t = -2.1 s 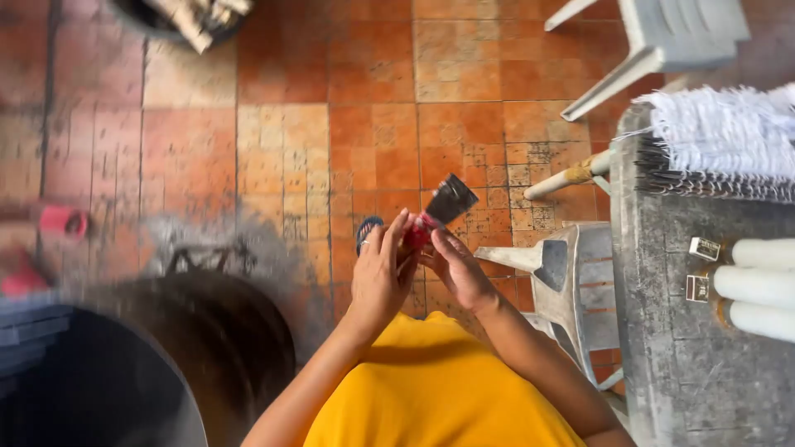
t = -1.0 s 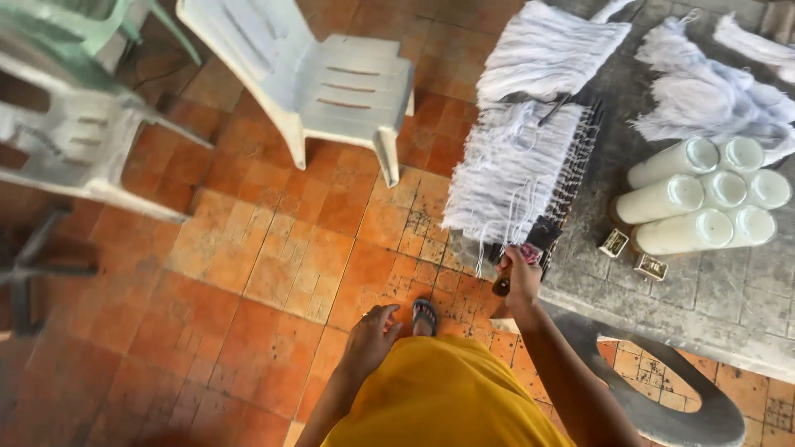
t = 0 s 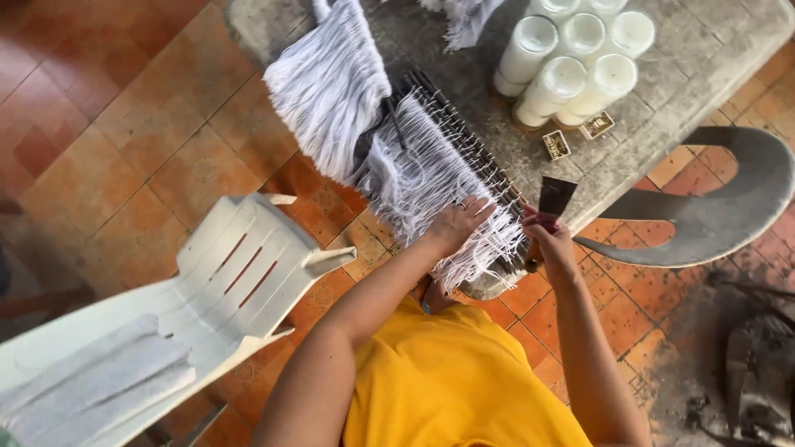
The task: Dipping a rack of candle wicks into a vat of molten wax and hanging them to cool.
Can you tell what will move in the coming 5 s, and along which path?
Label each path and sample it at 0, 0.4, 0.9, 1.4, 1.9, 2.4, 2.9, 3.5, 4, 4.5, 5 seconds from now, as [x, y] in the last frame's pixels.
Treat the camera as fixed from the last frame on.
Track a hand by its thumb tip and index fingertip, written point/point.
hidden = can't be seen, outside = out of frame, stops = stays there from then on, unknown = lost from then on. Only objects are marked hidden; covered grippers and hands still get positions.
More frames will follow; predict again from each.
metal scraper with wooden handle and red band: [548, 217] [511, 191] [502, 199] [539, 277] [495, 246] [490, 196] [459, 145] [567, 257] [556, 261] stops
left hand: [463, 233]/[493, 209] [464, 219]/[473, 214] [383, 253]/[390, 249] [468, 274]/[482, 271] [391, 258]/[390, 248] [368, 150]/[368, 151] [396, 178]/[406, 172] [410, 81]/[404, 71] [414, 79]/[404, 72] [413, 67]/[405, 69] [416, 61]/[407, 62]
right hand: [523, 228]/[525, 226] [489, 202]/[490, 195] [479, 209]/[481, 197] [514, 275]/[516, 266] [473, 249]/[476, 242] [468, 201]/[473, 193] [439, 162]/[439, 150] [550, 242]/[556, 245] [544, 244]/[543, 251] stops

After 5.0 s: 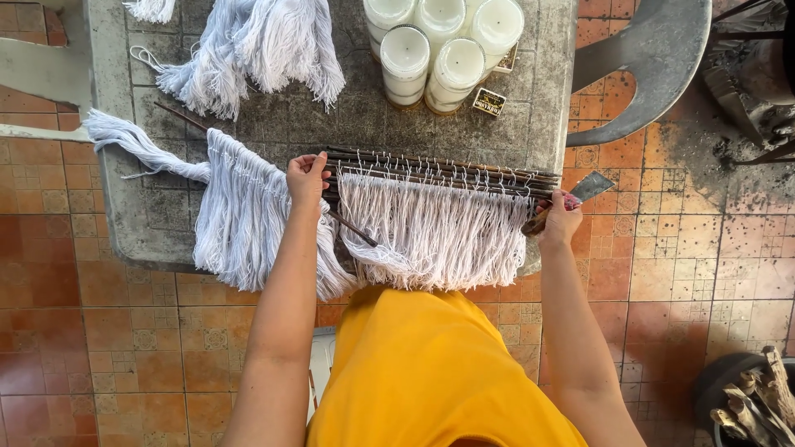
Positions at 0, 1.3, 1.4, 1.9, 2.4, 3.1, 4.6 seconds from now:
metal scraper with wooden handle and red band: [573, 200] [567, 198] [566, 196] [568, 194] [571, 208] [658, 304] outside
bunch of wooden rods with white wicks: [437, 181] [438, 180] [438, 180] [440, 178] [440, 182] [508, 250] outside
left hand: [323, 155]/[315, 160] [324, 165]/[315, 156] [323, 164]/[310, 153] [324, 163]/[317, 155] [321, 149]/[314, 153] [385, 215]/[384, 223] outside
right hand: [556, 191]/[557, 194] [552, 190]/[556, 192] [550, 189]/[556, 189] [550, 187]/[556, 184] [558, 195]/[559, 197] [644, 283]/[645, 287] outside

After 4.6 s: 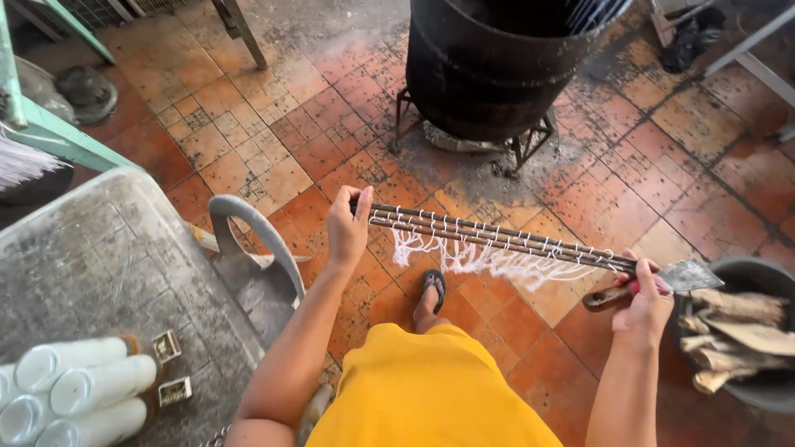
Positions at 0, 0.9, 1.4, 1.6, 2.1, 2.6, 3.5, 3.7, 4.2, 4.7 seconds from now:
metal scraper with wooden handle and red band: [658, 283] [596, 0] outside outside [551, 30] [522, 26] outside outside outside outside
bunch of wooden rods with white wicks: [497, 238] outside outside outside outside outside outside outside outside outside
left hand: [370, 192]/[367, 206] outside outside outside outside outside outside outside outside outside
right hand: [639, 261]/[642, 267] outside outside outside [551, 19]/[553, 24] [524, 16]/[526, 20] outside outside outside outside

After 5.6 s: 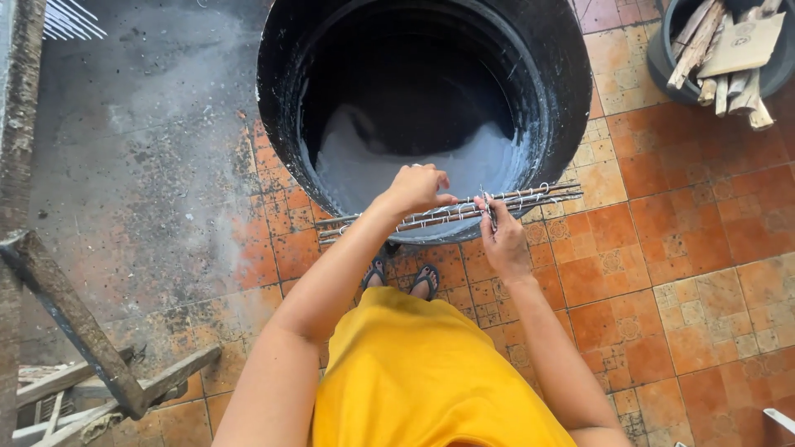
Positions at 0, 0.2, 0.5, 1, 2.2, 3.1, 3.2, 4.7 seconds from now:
metal scraper with wooden handle and red band: [489, 214] [491, 213] [489, 214] [488, 216] [410, 143] [432, 140] [446, 124] [461, 114]
single wooden rod with white wicks: hidden hidden [452, 204] [456, 200] [413, 13] [424, 19] [421, 14] [422, 98]
left hand: [452, 199]/[445, 187] [439, 202]/[432, 196] [441, 203]/[434, 199] [439, 209]/[438, 203] [406, 21]/[402, 14] [419, 22]/[416, 17] [413, 13]/[413, 12] [415, 97]/[412, 99]
right hand: [485, 213]/[479, 207] [487, 214]/[483, 208] [490, 218]/[485, 208] [486, 222]/[484, 206] [418, 156]/[408, 139] [444, 152]/[446, 150] [456, 144]/[458, 137] [471, 132]/[471, 128]

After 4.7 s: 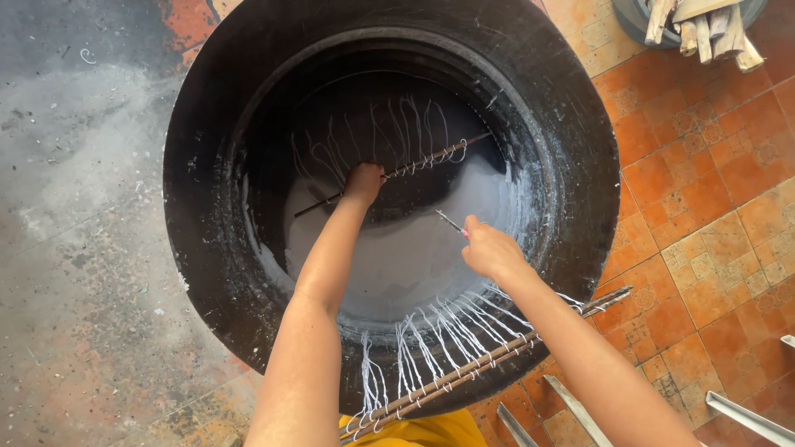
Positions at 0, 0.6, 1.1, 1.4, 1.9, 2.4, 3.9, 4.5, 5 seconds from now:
metal scraper with wooden handle and red band: [456, 225] [454, 230] [461, 222] [494, 161] [494, 183] [481, 204] [521, 221] [523, 263] [473, 225]
single wooden rod with white wicks: [393, 175] [390, 181] [388, 180] [389, 156] [420, 214] [411, 234] [423, 278] [421, 266] [434, 290]
left hand: [385, 178]/[381, 177] [383, 184]/[380, 185] [381, 183]/[378, 182] [380, 163]/[377, 155] [401, 226]/[402, 219] [336, 279]/[331, 268] [260, 336]/[260, 324] [238, 337]/[237, 326] [205, 383]/[212, 370]
right hand: [474, 250]/[473, 239] [472, 252]/[470, 242] [475, 244]/[480, 240] [492, 182]/[505, 180] [493, 208]/[496, 190] [485, 232]/[486, 213] [520, 249]/[522, 243] [521, 284]/[528, 273] [477, 239]/[484, 232]

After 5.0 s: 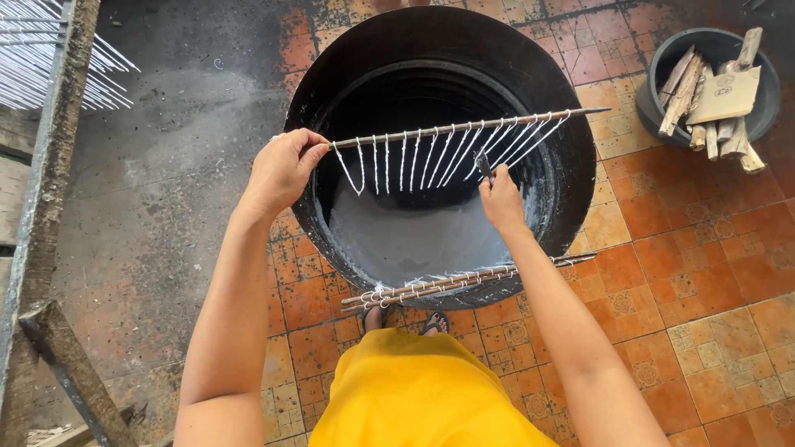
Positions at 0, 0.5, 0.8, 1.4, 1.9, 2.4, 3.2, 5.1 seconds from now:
metal scraper with wooden handle and red band: [486, 171] [470, 188] [475, 198] [532, 127] [437, 180] [404, 178] [468, 197] hidden
single wooden rod with white wicks: [457, 128] [461, 93] [464, 92] [447, 117] [456, 109] [490, 94] [454, 119] [337, 139]
left hand: [326, 145]/[326, 150] [309, 119]/[313, 126] [325, 118]/[325, 124] [337, 137]/[336, 141] [346, 133]/[345, 137] [371, 121]/[368, 125] [353, 129]/[351, 131] [174, 198]/[173, 202]
right hand: [487, 182]/[493, 179] [474, 204]/[481, 197] [480, 212]/[485, 210] [523, 118]/[517, 120] [438, 199]/[440, 187] [408, 193]/[412, 183] [456, 219]/[467, 218] unknown

